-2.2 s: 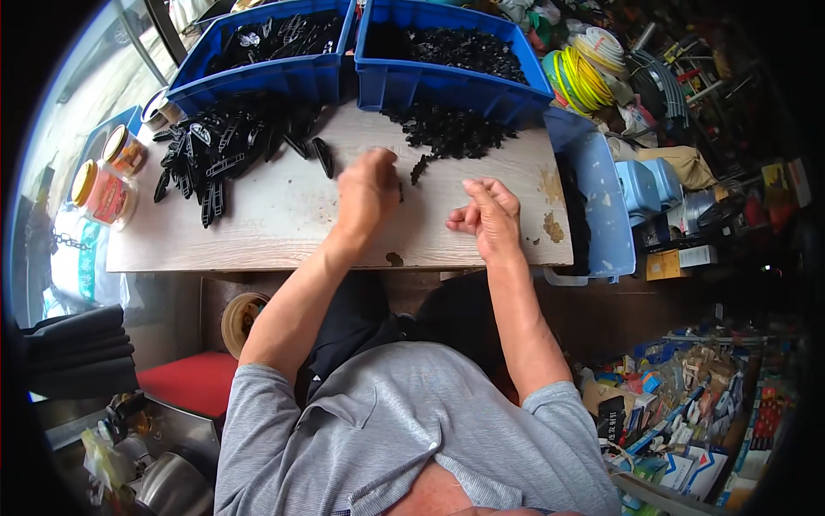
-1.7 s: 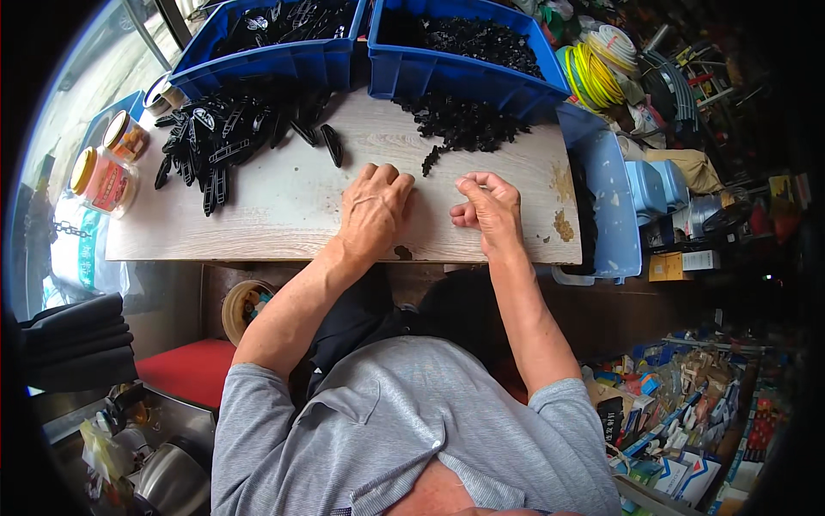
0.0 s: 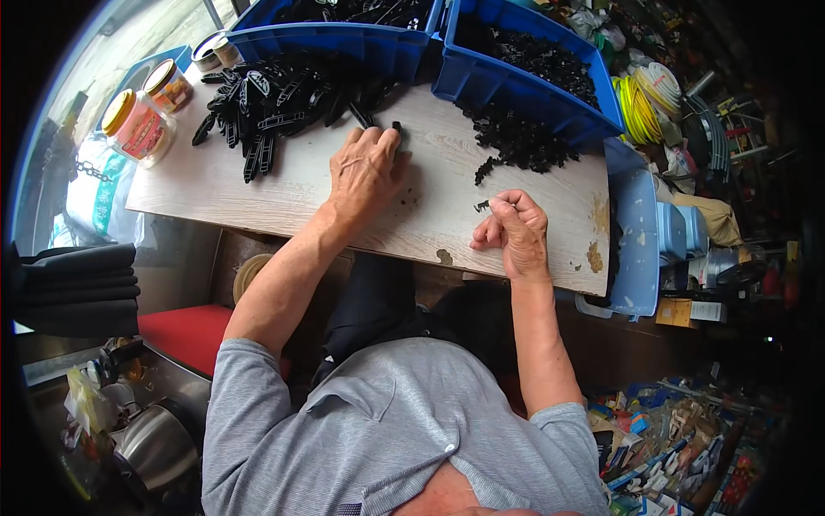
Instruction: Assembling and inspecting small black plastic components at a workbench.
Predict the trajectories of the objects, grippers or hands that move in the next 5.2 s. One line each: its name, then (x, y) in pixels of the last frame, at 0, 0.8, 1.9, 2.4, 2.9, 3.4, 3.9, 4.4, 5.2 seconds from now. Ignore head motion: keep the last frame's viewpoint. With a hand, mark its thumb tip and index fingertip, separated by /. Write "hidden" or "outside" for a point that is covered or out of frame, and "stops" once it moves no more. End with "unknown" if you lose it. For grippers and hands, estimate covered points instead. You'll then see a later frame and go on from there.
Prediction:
black oblong plastic clip: (396, 130) (405, 143) (480, 203) (482, 201) (485, 212) (601, 196) hidden hidden hidden
left hand: (397, 154)/(391, 145) (403, 152)/(393, 142) (480, 211)/(480, 197) (492, 210)/(493, 202) (480, 197)/(480, 204) (483, 184)/(482, 174) (480, 189)/(479, 193) (481, 196)/(481, 197) (366, 148)/(357, 136)
right hand: (495, 199)/(494, 201) (497, 197)/(496, 199) (509, 199)/(508, 194) (507, 201)/(505, 196) (496, 200)/(497, 219) (610, 207)/(597, 213) (502, 196)/(499, 190) (503, 196)/(500, 189) (503, 196)/(501, 198)

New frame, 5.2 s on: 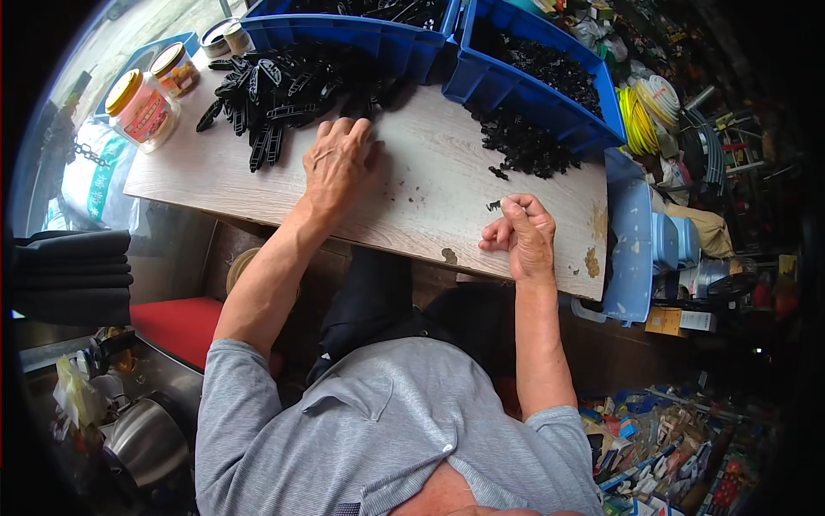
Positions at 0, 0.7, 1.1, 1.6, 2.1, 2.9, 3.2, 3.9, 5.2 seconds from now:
black oblong plastic clip: (376, 120) (379, 125) (470, 198) (483, 207) (484, 213) hidden hidden hidden hidden
black oblong plastic clip: hidden (367, 97) (367, 97) (367, 97) (367, 97) (367, 97) (367, 97) (367, 97) (455, 158)
small black spring piece: (499, 172) (499, 172) (499, 172) (499, 172) (499, 172) (499, 180) (490, 204) (496, 202) (504, 200)
left hand: (374, 145)/(366, 132) (365, 140)/(359, 129) (467, 206)/(466, 192) (477, 199)/(476, 202) (478, 201)/(478, 209) (489, 177)/(488, 177) (491, 190)/(490, 196) (490, 192)/(492, 199) (442, 171)/(441, 157)
right hand: (508, 199)/(505, 201) (508, 197)/(505, 198) (505, 192)/(501, 190) (495, 198)/(494, 194) (491, 205)/(491, 223) (552, 203)/(546, 203) (504, 200)/(501, 190) (504, 200)/(503, 194) (517, 202)/(515, 199)

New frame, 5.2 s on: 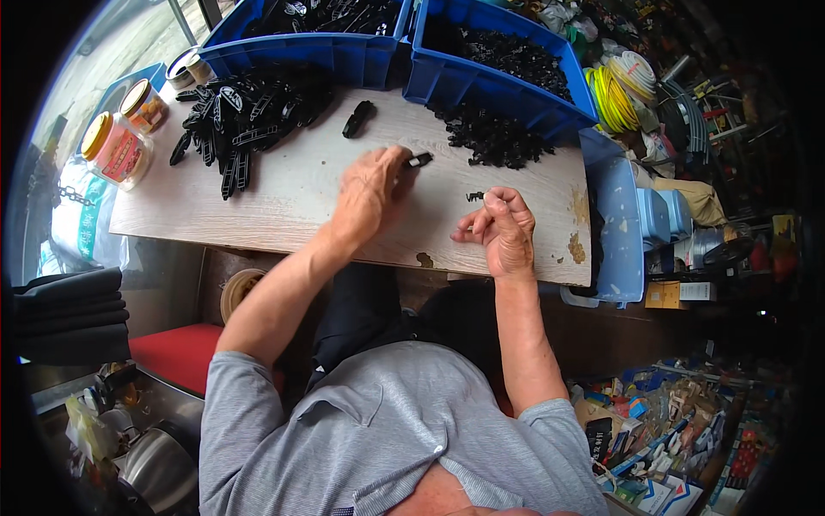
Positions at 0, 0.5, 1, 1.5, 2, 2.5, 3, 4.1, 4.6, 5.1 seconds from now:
black oblong plastic clip: (416, 161) (457, 207) (464, 206) (459, 205) (470, 207) (464, 207) (570, 193) (574, 200) stops
black oblong plastic clip: (358, 119) (358, 119) (358, 119) (358, 119) (358, 119) (358, 119) (358, 119) (358, 119) (362, 120) (404, 147)
left hand: (409, 175)/(406, 161) (473, 216)/(468, 201) (461, 196)/(461, 207) (467, 216)/(469, 205) (466, 199)/(467, 206) (456, 199)/(458, 203) (472, 164)/(470, 158) (453, 181)/(446, 180) (364, 135)/(380, 121) (400, 147)/(402, 135)
right hand: (488, 197)/(486, 194) (487, 202)/(488, 196) (477, 203)/(478, 197) (484, 200)/(484, 195) (481, 203)/(482, 197) (470, 200)/(478, 223) (585, 197)/(569, 214) (481, 194)/(478, 195) (482, 189)/(483, 192) (485, 187)/(485, 190)

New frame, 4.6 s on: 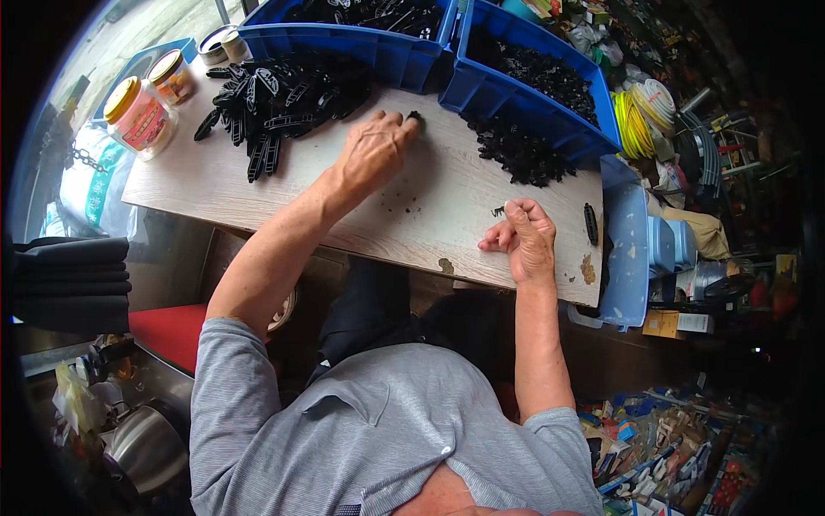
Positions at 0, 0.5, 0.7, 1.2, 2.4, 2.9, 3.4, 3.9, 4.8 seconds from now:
black oblong plastic clip: (414, 121) (447, 156) (469, 156) (498, 204) (500, 218) (526, 212) hidden hidden hidden
left hand: (399, 135)/(415, 124) (432, 152)/(435, 140) (446, 159)/(450, 145) (486, 210)/(487, 202) (493, 203)/(491, 208) (496, 204)/(497, 207) (507, 216)/(507, 215) (509, 223)/(507, 221) (509, 228)/(507, 224)
right hand: (509, 203)/(508, 206) (512, 202)/(510, 204) (515, 202)/(512, 203) (528, 204)/(523, 200) (509, 208)/(508, 230) (551, 212)/(545, 231) (603, 223)/(604, 227) (591, 226)/(593, 230) (539, 190)/(542, 187)

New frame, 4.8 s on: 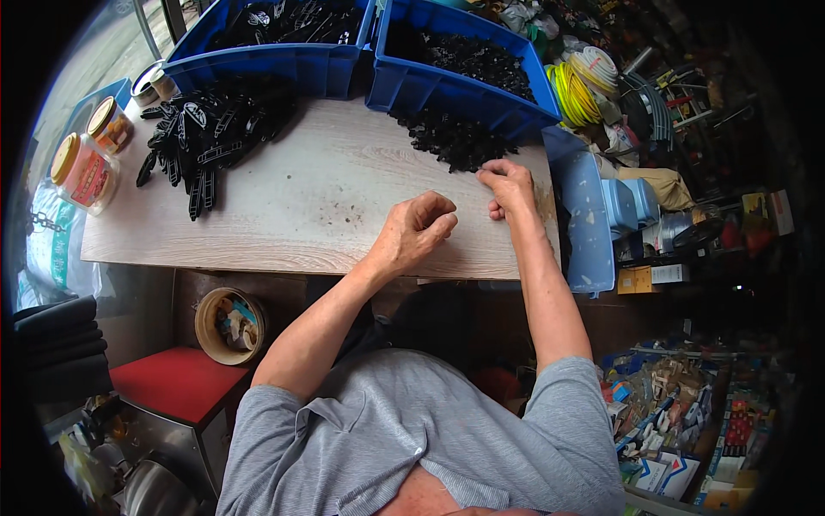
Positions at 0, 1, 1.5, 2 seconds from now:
black oblong plastic clip: (208, 190) (208, 190) (208, 190) (232, 176)
left hand: (453, 219)/(451, 214) (435, 198)/(438, 195) (417, 197)/(419, 199) (227, 199)/(223, 180)
right hand: (481, 174)/(483, 170) (454, 199)/(449, 193) (437, 204)/(437, 196) (445, 201)/(443, 199)

